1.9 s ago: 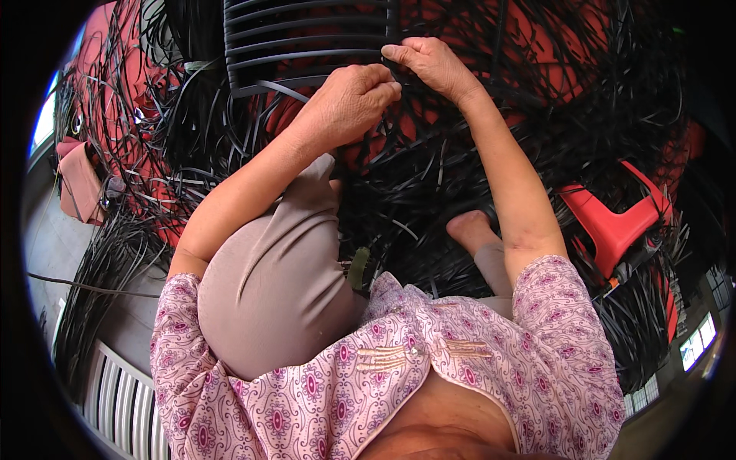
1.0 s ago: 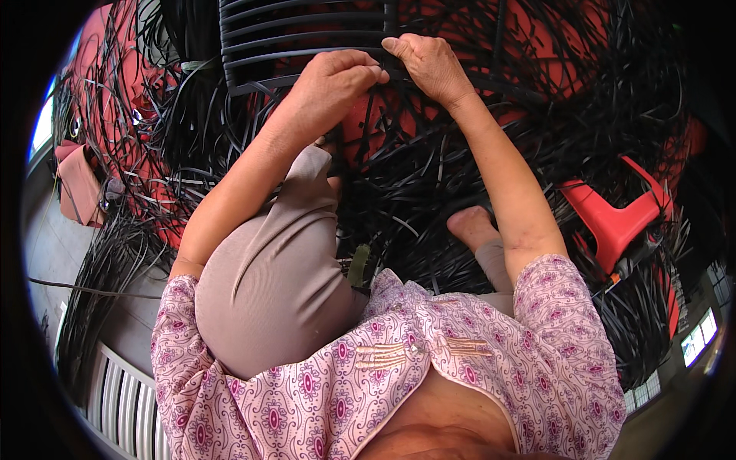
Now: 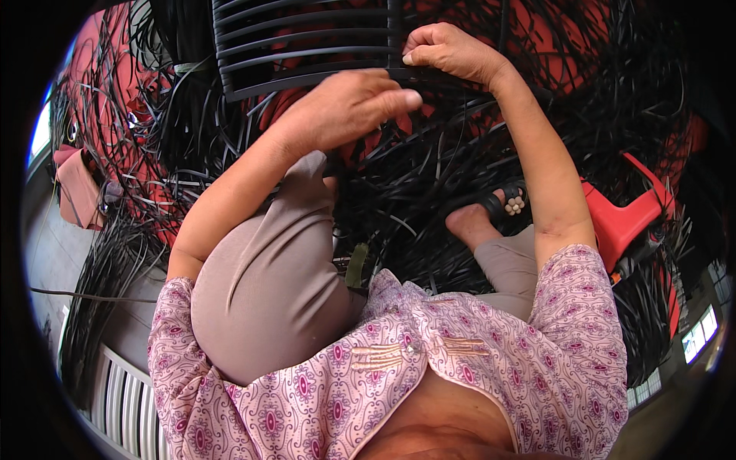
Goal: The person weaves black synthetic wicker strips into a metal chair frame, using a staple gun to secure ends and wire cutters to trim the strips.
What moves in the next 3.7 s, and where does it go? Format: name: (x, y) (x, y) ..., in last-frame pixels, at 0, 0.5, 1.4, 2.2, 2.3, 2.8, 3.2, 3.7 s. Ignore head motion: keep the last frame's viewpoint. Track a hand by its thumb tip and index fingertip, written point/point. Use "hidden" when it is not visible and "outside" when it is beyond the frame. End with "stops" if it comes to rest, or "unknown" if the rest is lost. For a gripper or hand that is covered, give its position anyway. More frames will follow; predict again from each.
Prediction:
black metal chair frame with woven strips: (351, 25) (393, 20) (251, 39) (233, 50) (233, 50) (361, 74) (351, 75) (369, 42)
black synthetic wicker strip: (328, 51) (267, 61) hidden hidden hidden hidden hidden (262, 61)
left hand: (413, 100)/(401, 108) (386, 51)/(402, 41) (399, 61)/(404, 51) (395, 58)/(397, 51) (396, 58)/(397, 51) (396, 63)/(402, 52) (401, 44)/(403, 31) (343, 69)/(347, 66)
right hand: (404, 60)/(407, 62) (398, 54)/(404, 59) (418, 63)/(404, 36) (416, 59)/(398, 45) (415, 59)/(398, 45) (401, 67)/(399, 46) (401, 64)/(410, 40) (385, 62)/(381, 48)

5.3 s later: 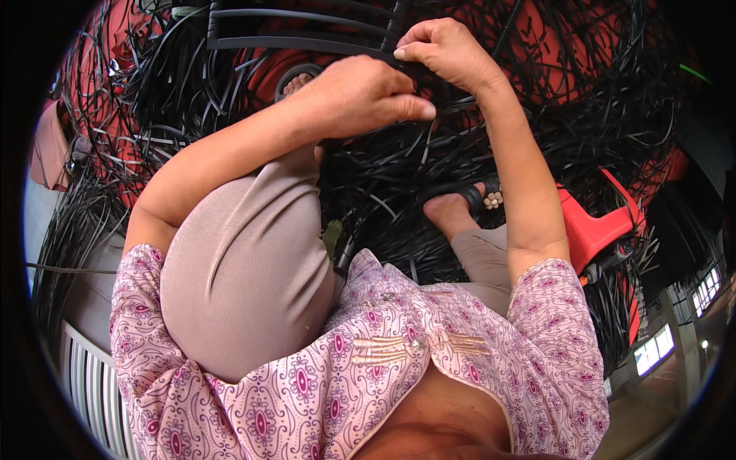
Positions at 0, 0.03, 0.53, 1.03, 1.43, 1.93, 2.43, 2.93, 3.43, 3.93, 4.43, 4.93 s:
black metal chair frame with woven strips: (362, 16) (363, 16) (392, 23) (387, 17) (392, 12) (385, 17) (385, 15) (383, 16) (384, 17) (394, 17) (395, 18) (464, 11)
black synthetic wicker strip: (328, 18) (329, 18) (257, 14) (330, 20) (358, 26) (368, 71) (369, 73) (367, 79) (366, 83) (370, 106) (430, 87) (556, 80)
left hand: (419, 96)/(392, 95) (416, 85)/(391, 85) (383, 30)/(375, 20) (358, 53)/(364, 35) (356, 49)/(362, 40) (363, 47)/(355, 43) (362, 42)/(357, 37) (351, 40)/(349, 34) (361, 41)/(348, 34) (390, 79)/(374, 71) (375, 37)/(382, 16) (456, 90)/(456, 72)
right hand: (399, 55)/(403, 52) (400, 54)/(403, 52) (395, 54)/(393, 52) (362, 29)/(357, 31) (349, 34)/(344, 35) (331, 22)/(333, 24) (331, 16)/(328, 21) (331, 18)/(329, 18) (389, 10)/(392, 14) (377, 67)/(379, 50) (409, 54)/(417, 57) (536, 71)/(537, 81)

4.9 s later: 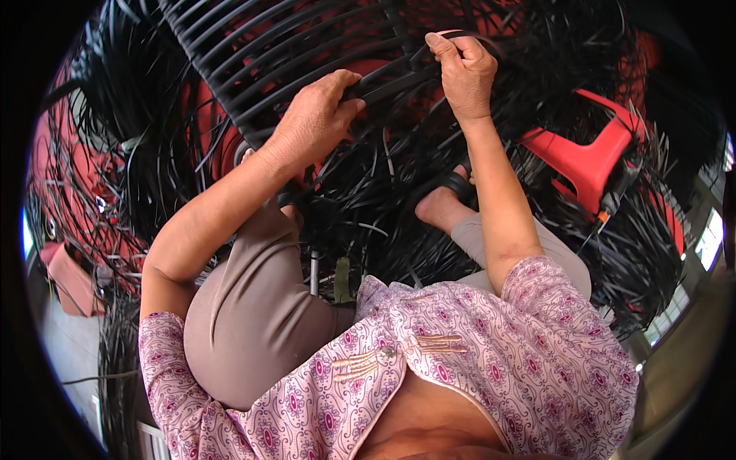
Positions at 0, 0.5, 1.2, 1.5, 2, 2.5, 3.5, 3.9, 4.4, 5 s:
black metal chair frame with woven strips: (328, 29) (410, 12) (597, 69) (581, 115) (542, 130) (349, 115) (273, 85) (284, 60) (341, 65) (578, 62)
black synthetic wicker strip: (454, 33) (468, 54) (494, 41) (470, 53) (475, 53) (480, 43) hidden hidden (480, 46) (460, 50)
gray pneumatic staple gun: (622, 182) (622, 182) (622, 182) (623, 171) (630, 182) (638, 201) (489, 121) (488, 119) (536, 128) (629, 164)
left hand: (361, 104)/(356, 86) (386, 120)/(389, 94) (425, 78)/(419, 64) (434, 76)/(420, 59) (432, 73)/(421, 60) (434, 72)/(422, 56) (441, 76)/(440, 67) (434, 68)/(440, 65) (439, 75)/(431, 62) (426, 69)/(418, 58)
right hand: (429, 39)/(437, 47) (452, 60)/(458, 65) (499, 55)/(506, 47) (627, 154)/(630, 161) (621, 180)/(622, 180) (618, 212)/(623, 209) (475, 159)/(480, 149) (477, 152)/(482, 148) (529, 167)/(535, 146) (616, 171)/(635, 174)

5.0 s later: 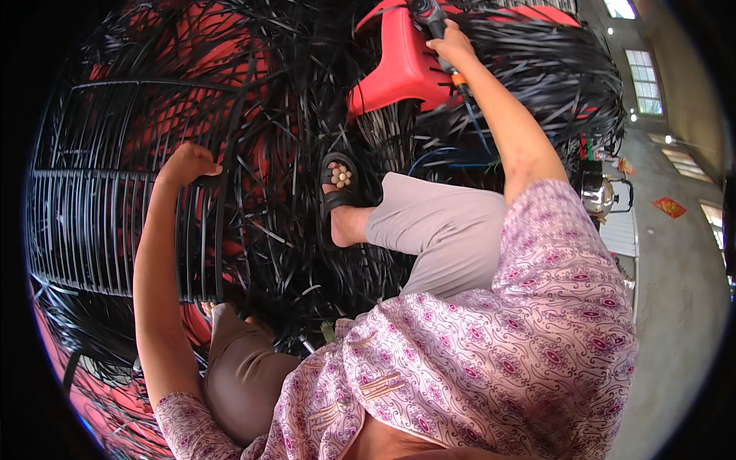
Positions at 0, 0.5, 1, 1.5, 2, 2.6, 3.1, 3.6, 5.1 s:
black metal chair frame with woven strips: (124, 176) (77, 282) stops
black synthetic wicker strip: (230, 127) hidden hidden hidden hidden (212, 159) stops
gray pneumatic staple gun: (432, 23) (439, 45) stops
purple-handled wire cutters: hidden (578, 215) (554, 182) (658, 333) (330, 412) (267, 141) (256, 151) (252, 153) (240, 180)
left hand: (216, 170)/(207, 170) (191, 151)/(185, 138) (175, 253)/(171, 235) (545, 382)/(463, 162) (108, 211)/(191, 148) (66, 288)/(135, 214) (66, 315)/(137, 238) (73, 290)/(144, 222) (109, 202)/(156, 174)
right hand: (429, 42)/(449, 23) (544, 143)/(549, 135) (561, 187)/(563, 187) (641, 221)/(633, 169) (272, 315)/(211, 243) (269, 162)/(280, 119) (272, 163)/(269, 130) (267, 159)/(268, 135) (257, 190)/(252, 162)

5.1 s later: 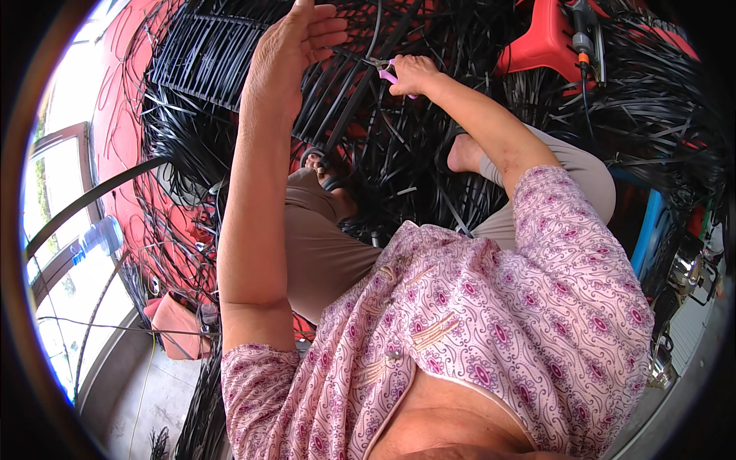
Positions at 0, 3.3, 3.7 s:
black metal chair frame with woven strips: (247, 40) (291, 45) (265, 29)
left hand: outside/(331, 12) (257, 66)/(250, 63) (237, 83)/(232, 84)
right hand: (399, 88)/(403, 67) outside/(413, 11) outside

